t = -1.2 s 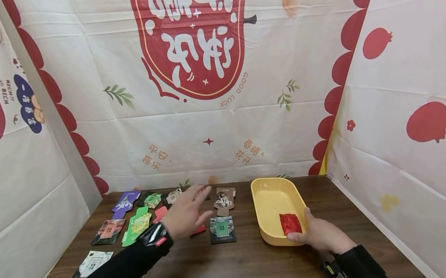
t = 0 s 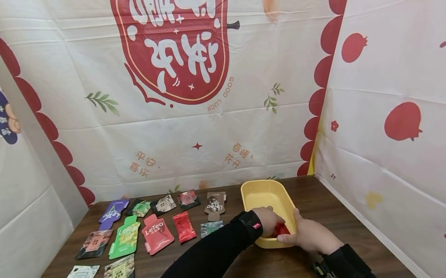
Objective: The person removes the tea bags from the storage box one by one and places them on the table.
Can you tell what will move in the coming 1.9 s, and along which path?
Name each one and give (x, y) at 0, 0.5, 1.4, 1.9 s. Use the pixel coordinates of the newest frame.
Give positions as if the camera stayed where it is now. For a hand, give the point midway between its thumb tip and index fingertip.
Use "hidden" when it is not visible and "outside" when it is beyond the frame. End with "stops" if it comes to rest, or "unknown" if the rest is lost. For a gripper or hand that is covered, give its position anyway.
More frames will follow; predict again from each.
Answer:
red tea bag packet: (281, 229) (276, 226) (226, 197) (169, 219)
left hand: (287, 227) (277, 222) (225, 204) (180, 224)

